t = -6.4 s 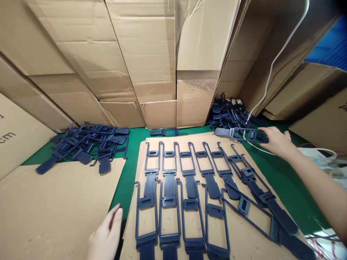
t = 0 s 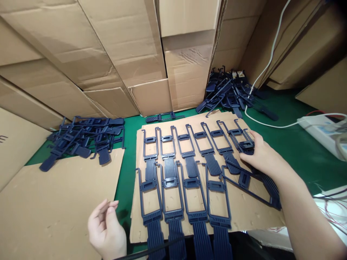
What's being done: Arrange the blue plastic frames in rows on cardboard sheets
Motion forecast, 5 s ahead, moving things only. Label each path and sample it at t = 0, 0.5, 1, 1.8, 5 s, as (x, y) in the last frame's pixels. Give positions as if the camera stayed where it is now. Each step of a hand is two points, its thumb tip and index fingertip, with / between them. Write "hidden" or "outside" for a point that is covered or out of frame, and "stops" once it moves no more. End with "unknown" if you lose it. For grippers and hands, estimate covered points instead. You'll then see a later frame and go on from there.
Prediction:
blue plastic frame: (253, 153) (269, 150) (303, 140) (29, 238) outside
blue plastic frame: (259, 189) (259, 189) (259, 189) (259, 189) (236, 210)
left hand: (112, 206)/(106, 201) (100, 220)/(97, 214) (87, 216)/(82, 208) (85, 224)/(81, 211) (90, 238)/(78, 232)
right hand: (240, 150)/(250, 130) (252, 143)/(282, 123) (303, 135)/outside outside/(135, 222) (226, 224)/(228, 192)

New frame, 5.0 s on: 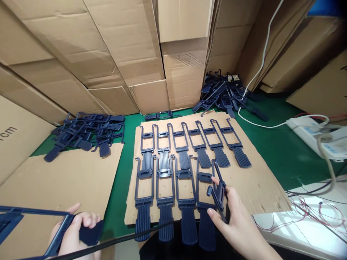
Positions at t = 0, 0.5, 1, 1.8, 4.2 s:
blue plastic frame: (220, 196) (222, 191) (225, 193) (247, 182) hidden
right hand: (210, 207)/(215, 181) (214, 208)/(214, 183) (214, 206)/(213, 183) (242, 173)/(224, 173) (216, 184)/(204, 169)

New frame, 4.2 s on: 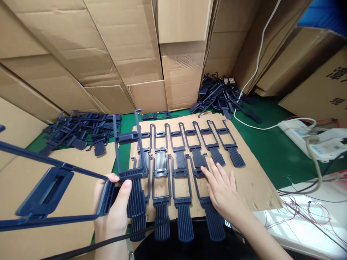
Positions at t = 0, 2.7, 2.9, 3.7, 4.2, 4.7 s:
blue plastic frame: hidden (81, 195) (96, 188) (176, 176) (264, 190) (265, 192)
right hand: (212, 184)/(201, 169) (220, 186)/(234, 167) (220, 187)/(233, 169) (178, 193)/(183, 158) (264, 215)/(224, 157) (249, 187)/(262, 175)

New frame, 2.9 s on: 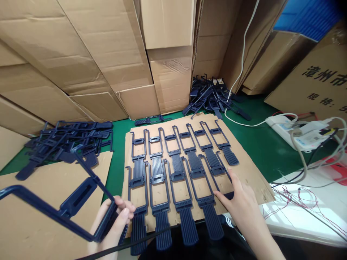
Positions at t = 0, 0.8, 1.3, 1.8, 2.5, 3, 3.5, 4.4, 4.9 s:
blue plastic frame: (89, 206) (173, 184) (256, 198) (259, 192) (247, 189) (241, 184) (244, 199) stops
cardboard sheet with rows of blue frames: (189, 168) (189, 168) (189, 168) (189, 168) (189, 168) (189, 168) (189, 171) (187, 171) (176, 179)
left hand: (130, 205)/(122, 204) (166, 192)/(180, 181) (207, 253)/(189, 190) outside/(206, 245) outside/(210, 248) (155, 234)/(166, 220) (122, 200)/(123, 204) (124, 197)/(122, 206) (105, 217)/(106, 223)
right hand: (217, 187)/(228, 168) (176, 201)/(179, 163) (258, 217)/(218, 159) (245, 185)/(255, 171) (235, 179)/(245, 168) (236, 178)/(245, 168) (249, 164)/(245, 160) (253, 154)/(251, 158) (241, 158)/(241, 158)

